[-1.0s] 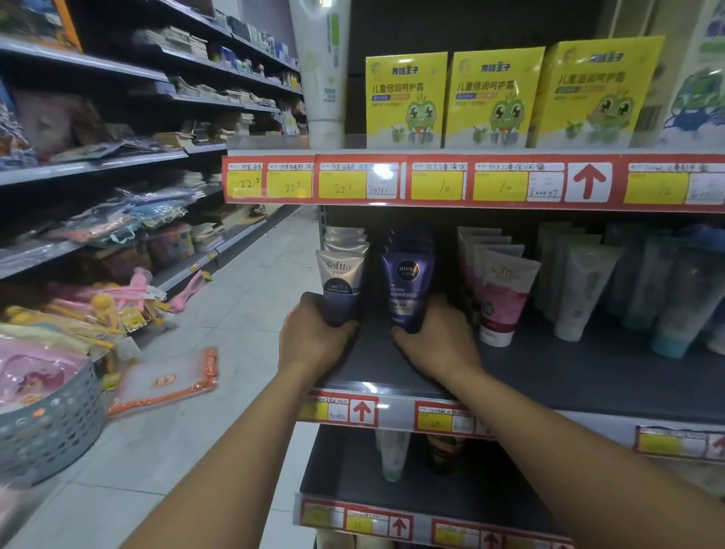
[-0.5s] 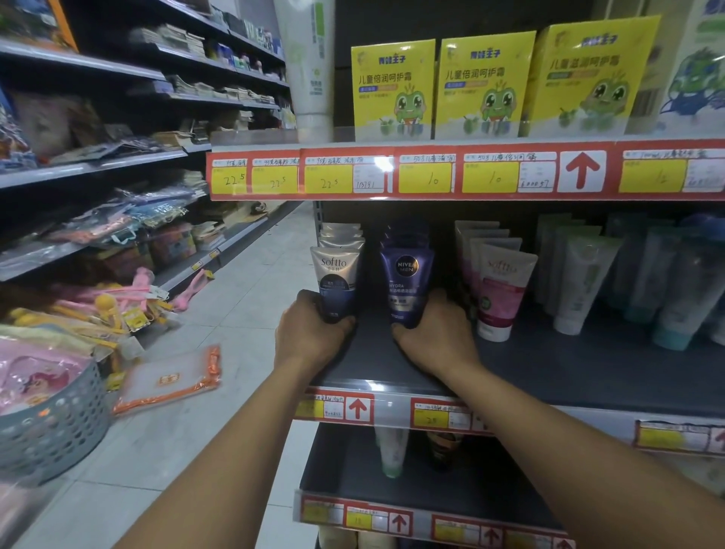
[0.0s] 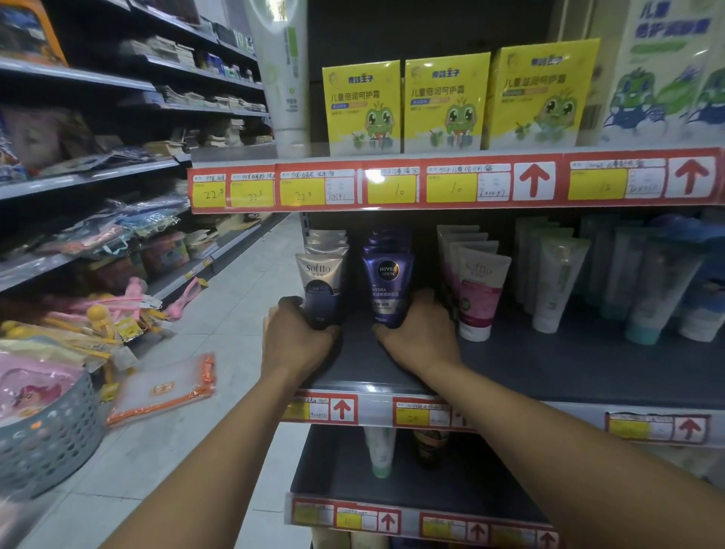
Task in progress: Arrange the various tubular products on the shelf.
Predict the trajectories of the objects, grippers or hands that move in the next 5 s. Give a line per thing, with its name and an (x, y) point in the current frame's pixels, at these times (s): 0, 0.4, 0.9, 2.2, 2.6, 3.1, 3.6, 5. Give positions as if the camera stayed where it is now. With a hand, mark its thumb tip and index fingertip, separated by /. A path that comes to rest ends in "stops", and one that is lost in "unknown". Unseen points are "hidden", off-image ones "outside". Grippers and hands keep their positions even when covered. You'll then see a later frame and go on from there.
translucent tube with teal cap: (660, 291) (660, 291) (660, 291) (660, 291) (660, 291) (660, 291) (660, 291) (643, 285)
light blue cartoon face tube: (708, 297) (708, 297) (708, 297) (708, 297) (708, 297) (708, 297) (708, 297) (709, 275)
left hand: (337, 324)/(305, 306) (331, 322)/(330, 314) (451, 327)/(458, 318) (500, 325)/(461, 310) (495, 321)/(459, 310) (495, 321)/(458, 309) (499, 315)/(447, 302) (665, 331)/(611, 300)
right hand: (373, 326)/(409, 302) (405, 334)/(419, 313) (522, 345)/(526, 338) (542, 323)/(568, 310) (541, 322)/(568, 312) (542, 322)/(570, 309) (549, 314)/(582, 303) (690, 328)/outside

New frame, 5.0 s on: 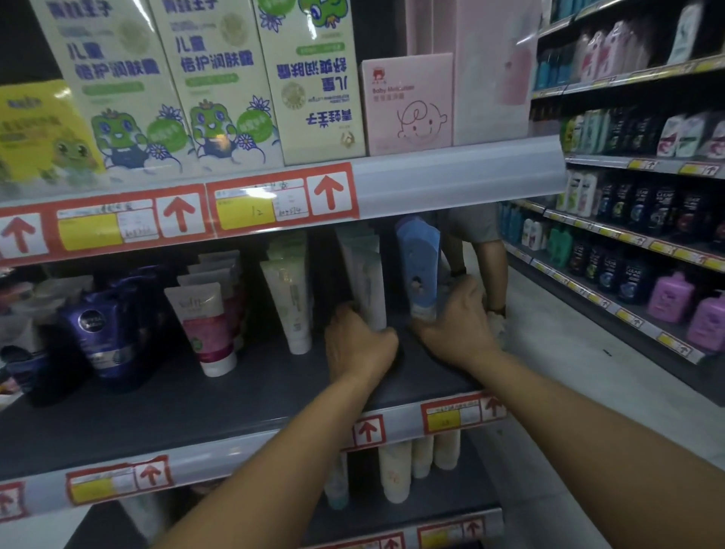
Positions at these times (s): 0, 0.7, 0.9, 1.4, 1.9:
right hand: (407, 324)/(451, 290) (417, 320)/(438, 300) (416, 320)/(442, 301) (420, 317)/(447, 300) (416, 311)/(454, 291)

